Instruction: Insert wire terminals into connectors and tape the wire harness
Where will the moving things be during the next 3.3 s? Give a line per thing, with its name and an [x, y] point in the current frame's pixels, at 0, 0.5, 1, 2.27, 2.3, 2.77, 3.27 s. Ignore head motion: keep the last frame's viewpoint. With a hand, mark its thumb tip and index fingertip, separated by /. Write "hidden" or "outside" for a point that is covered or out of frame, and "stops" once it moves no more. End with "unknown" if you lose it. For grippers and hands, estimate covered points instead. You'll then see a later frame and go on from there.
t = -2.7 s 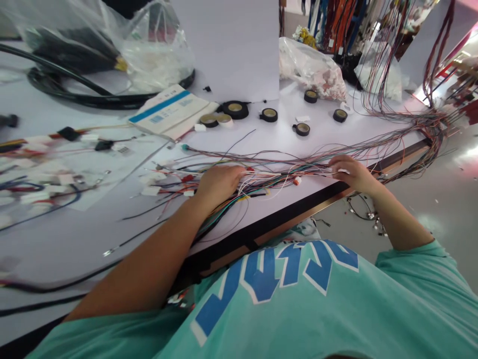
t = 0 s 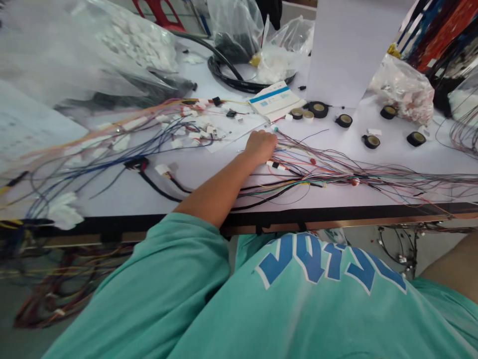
multicolored wire harness: [332, 176] [333, 177] [329, 178] [298, 165] [297, 165] [306, 169] [313, 172]
left hand: [272, 143]/[274, 144] [275, 150]/[276, 145] [240, 197]/[240, 188] [227, 149]/[228, 146] [227, 149]/[228, 146] [231, 152]/[227, 151] [233, 164]/[228, 159]

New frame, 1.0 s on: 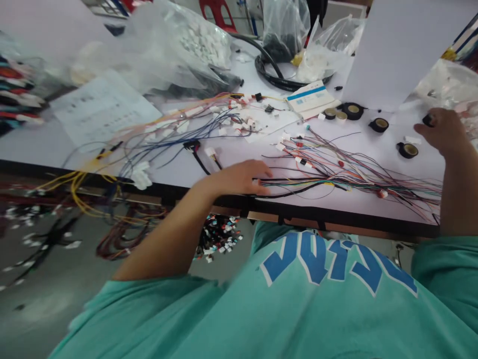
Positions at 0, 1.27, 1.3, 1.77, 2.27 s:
multicolored wire harness: [355, 182] [325, 165] [325, 165] [332, 170] [338, 174]
left hand: [268, 187]/[269, 179] [264, 142]/[265, 139] [264, 142]/[265, 139] [266, 145]/[262, 143] [267, 156]/[262, 151]
right hand: [408, 121]/[406, 113] [323, 168]/[323, 176] [323, 169]/[324, 177] [331, 176]/[334, 181] [339, 173]/[330, 164]

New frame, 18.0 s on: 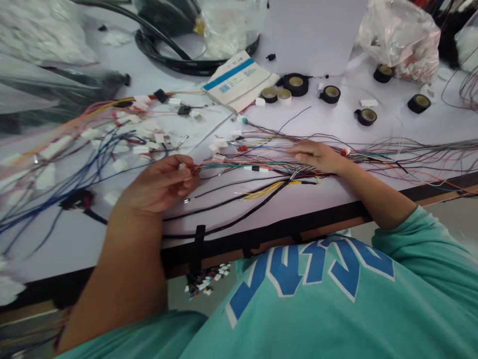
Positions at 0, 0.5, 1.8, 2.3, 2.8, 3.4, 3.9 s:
multicolored wire harness: [305, 166] [302, 163] [298, 162] [299, 164] [299, 163] [295, 157] [296, 158]
right hand: [291, 157]/[285, 157] [323, 173]/[323, 179] [319, 170]/[318, 177] [317, 172]/[319, 179] [316, 175]/[318, 175] [315, 162]/[317, 169] [315, 168]/[308, 171]

